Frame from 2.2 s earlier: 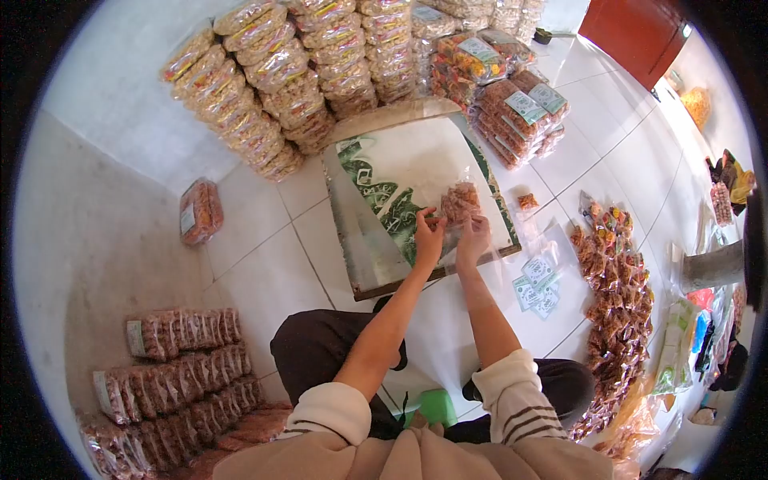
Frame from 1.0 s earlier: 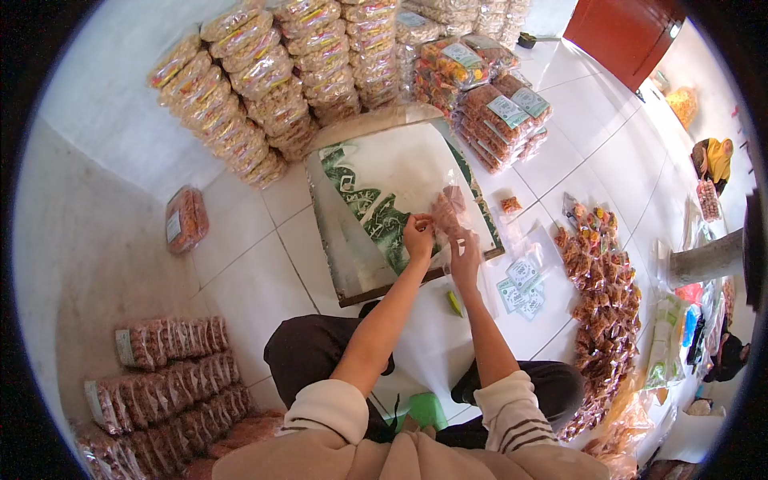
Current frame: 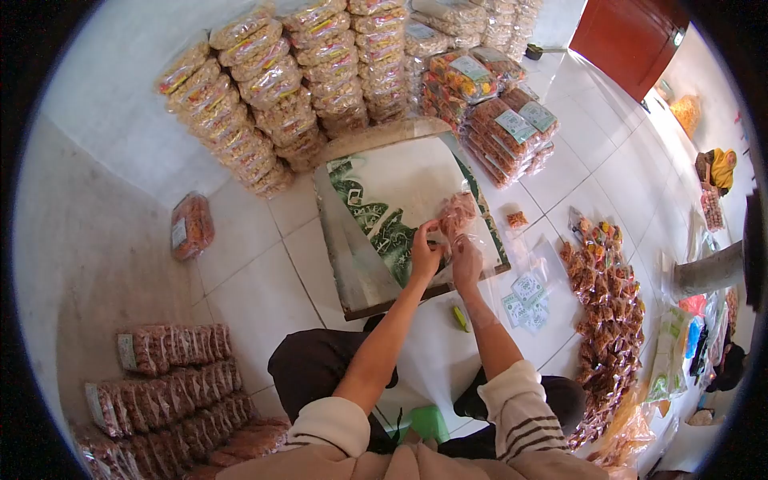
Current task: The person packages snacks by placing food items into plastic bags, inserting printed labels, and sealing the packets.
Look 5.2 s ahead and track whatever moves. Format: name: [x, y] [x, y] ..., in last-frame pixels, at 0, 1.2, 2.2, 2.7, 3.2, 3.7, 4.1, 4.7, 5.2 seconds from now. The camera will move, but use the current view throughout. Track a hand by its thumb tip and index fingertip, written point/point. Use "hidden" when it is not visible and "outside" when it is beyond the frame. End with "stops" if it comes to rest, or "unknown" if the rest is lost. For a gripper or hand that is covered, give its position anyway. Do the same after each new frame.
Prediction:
clear plastic bag: [462, 238] [449, 235] [449, 235] [449, 235] [449, 235] [453, 249] [454, 254] [456, 245] [457, 244]
bunch of brown snack packets: hidden hidden [573, 374] [636, 352] [508, 344] [465, 335] [460, 283] [454, 233] [451, 251]
left hand: [443, 244]/[437, 220] [580, 353]/[586, 347] [577, 373]/[573, 368] [642, 333]/[643, 319] [478, 318]/[473, 265] [459, 312]/[466, 292] [462, 335]/[471, 309] [441, 220]/[438, 209] [441, 225]/[435, 228]
right hand: [453, 243]/[454, 243] [601, 393]/[600, 389] [568, 376]/[574, 375] [638, 355]/[641, 339] [516, 340]/[516, 331] [470, 335]/[472, 325] [460, 283]/[459, 269] [447, 246]/[448, 236] [452, 258]/[454, 251]

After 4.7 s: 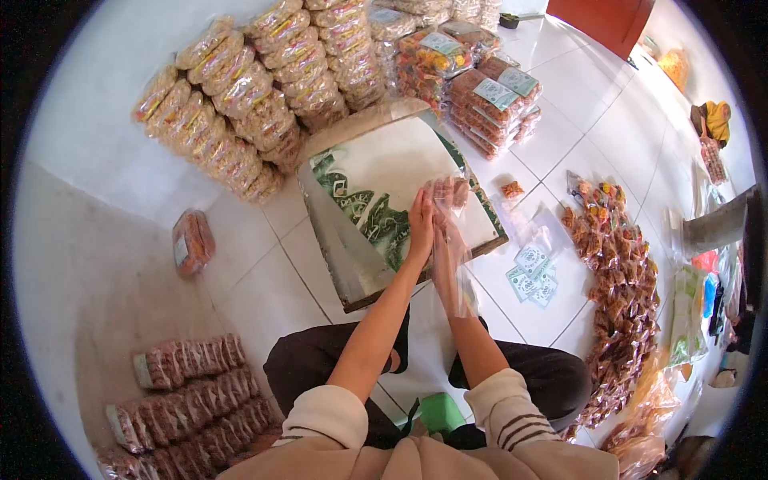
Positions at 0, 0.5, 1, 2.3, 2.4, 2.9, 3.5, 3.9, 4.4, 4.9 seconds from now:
bunch of brown snack packets: [442, 210] [441, 229] [441, 214] [422, 202] [421, 203] [436, 214] [434, 214] [446, 217] [441, 213] [436, 209]
left hand: [426, 199]/[423, 188] [428, 204]/[423, 208] [429, 210]/[428, 203] [420, 222]/[404, 202] [418, 223]/[402, 203] [430, 171]/[424, 158] [457, 173]/[446, 175] [460, 172]/[447, 165] [455, 209]/[464, 186] [413, 211]/[395, 198]
right hand: [435, 225]/[436, 214] [442, 237]/[444, 229] [438, 229]/[444, 215] [424, 229]/[421, 216] [428, 226]/[424, 214] [448, 219]/[459, 206] [454, 200]/[458, 197] [460, 219]/[466, 204] [455, 219]/[457, 205] [451, 243]/[459, 227]

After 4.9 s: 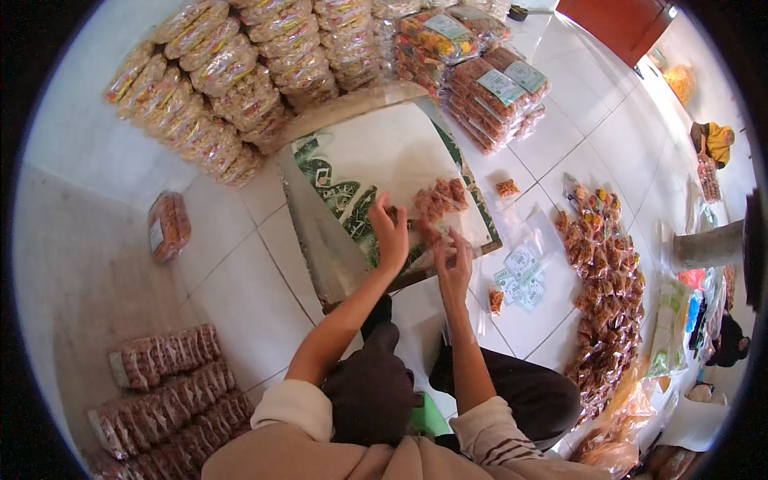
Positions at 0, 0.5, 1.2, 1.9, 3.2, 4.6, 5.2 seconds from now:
clear plastic bag: [446, 226] [441, 223] [427, 218] [430, 216] [436, 214] stops
bunch of brown snack packets: [448, 196] [448, 196] [428, 186] [435, 186] [440, 183] stops
bunch of brown snack packets: [428, 209] [423, 218] [408, 199] [414, 190] [417, 190] [416, 181] [421, 181]
left hand: [403, 209]/[383, 193] [425, 236]/[413, 226] [413, 235]/[409, 234] [410, 183]/[397, 167] [414, 191]/[399, 176] [416, 221]/[403, 192] [411, 172]/[393, 163]
right hand: [442, 248]/[452, 231] [430, 242]/[432, 233] [414, 223]/[414, 207] [413, 209]/[420, 202] [426, 214]/[432, 189] [425, 217]/[429, 197] [428, 215]/[427, 204]

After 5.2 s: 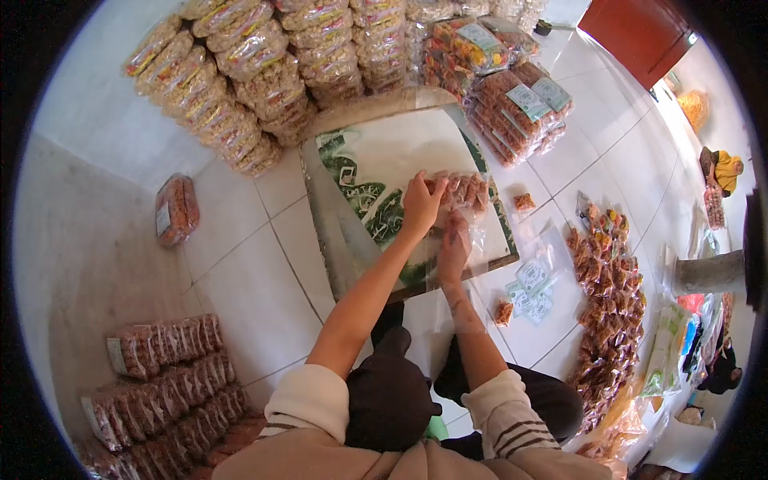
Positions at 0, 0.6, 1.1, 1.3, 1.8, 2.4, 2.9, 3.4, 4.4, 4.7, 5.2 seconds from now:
clear plastic bag: [461, 220] [464, 221] [469, 223] [472, 219] [439, 212] stops
bunch of brown snack packets: [472, 191] [475, 194] [466, 187] [462, 184] [453, 177] stops
bunch of brown snack packets: [448, 188] [451, 190] [442, 187] [439, 186] [430, 184] stops
bunch of brown snack packets: hidden hidden hidden hidden hidden hidden hidden [588, 361] [627, 370] [581, 351] [547, 305]
left hand: [440, 179]/[422, 168] [442, 184]/[430, 174] [483, 207]/[496, 188] [485, 205]/[497, 189] [499, 205]/[509, 176] [619, 393]/[624, 381] [577, 372]/[585, 365] [579, 360]/[588, 352] [636, 367]/[638, 332] [571, 366]/[591, 291] [534, 324]/[534, 264]
right hand: [453, 224]/[452, 212] [453, 229]/[455, 212] [467, 220]/[486, 200] [463, 224]/[478, 205] [505, 307]/[500, 295] [617, 388]/[618, 379] [576, 386]/[587, 379] [586, 368]/[597, 366] [636, 380]/[634, 376] [618, 382]/[636, 337] [551, 336]/[568, 286]

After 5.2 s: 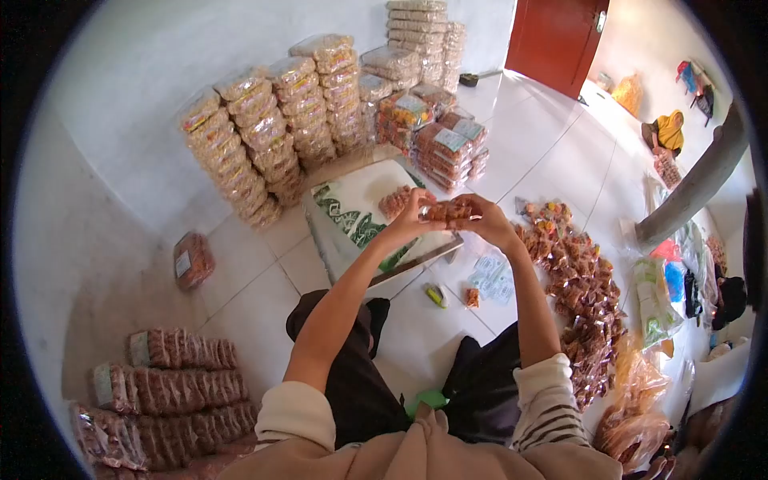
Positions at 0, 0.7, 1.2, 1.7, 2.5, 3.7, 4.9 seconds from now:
bunch of brown snack packets: [448, 211] [486, 282] [457, 284] [444, 273] [415, 252] [404, 247] [396, 222]
left hand: [445, 224]/[432, 194] [456, 274]/[455, 247] [452, 260]/[445, 258] [435, 266]/[429, 266] [404, 245]/[396, 237] [392, 216]/[393, 211] [547, 346]/[550, 343]
right hand: [455, 223]/[458, 200] [485, 279]/[496, 283] [458, 284]/[465, 281] [443, 270]/[446, 265] [415, 257]/[426, 242] [405, 255]/[401, 236] [560, 370]/[563, 364]

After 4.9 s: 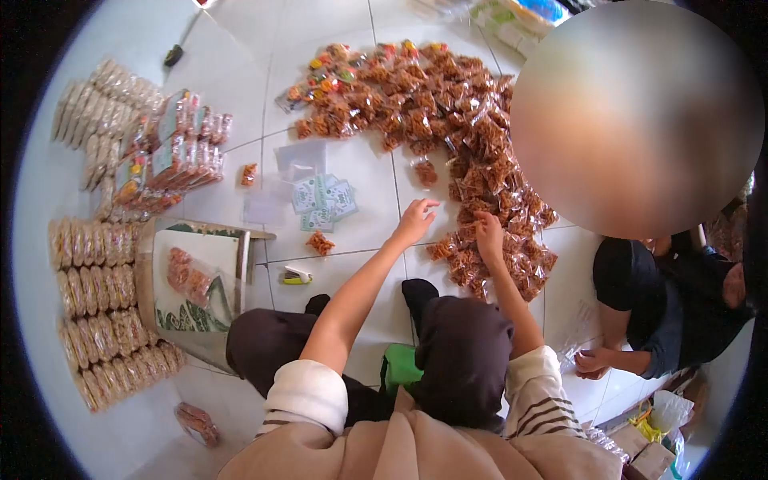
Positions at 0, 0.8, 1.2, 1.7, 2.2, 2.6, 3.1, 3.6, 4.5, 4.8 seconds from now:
bunch of brown snack packets: hidden [443, 173] [424, 154] [232, 229] [155, 314] [163, 321] [248, 288] [266, 316] [220, 298] [215, 301]
left hand: [436, 215]/[437, 207] [443, 178]/[437, 164] [410, 148]/[419, 144] [213, 236]/[223, 212] [150, 317]/[162, 298] [132, 319]/[143, 294] [246, 336]/[207, 323] [233, 314]/[220, 301] [191, 298]/[195, 295] [198, 289]/[203, 286]
right hand: [479, 222]/[478, 212] [480, 168]/[484, 159] [455, 149]/[465, 141] [250, 202]/[245, 167] [176, 333]/[134, 314] [177, 331]/[149, 322] [250, 298]/[249, 274] [270, 318]/[270, 308] [229, 303]/[219, 288] [225, 301]/[209, 293]

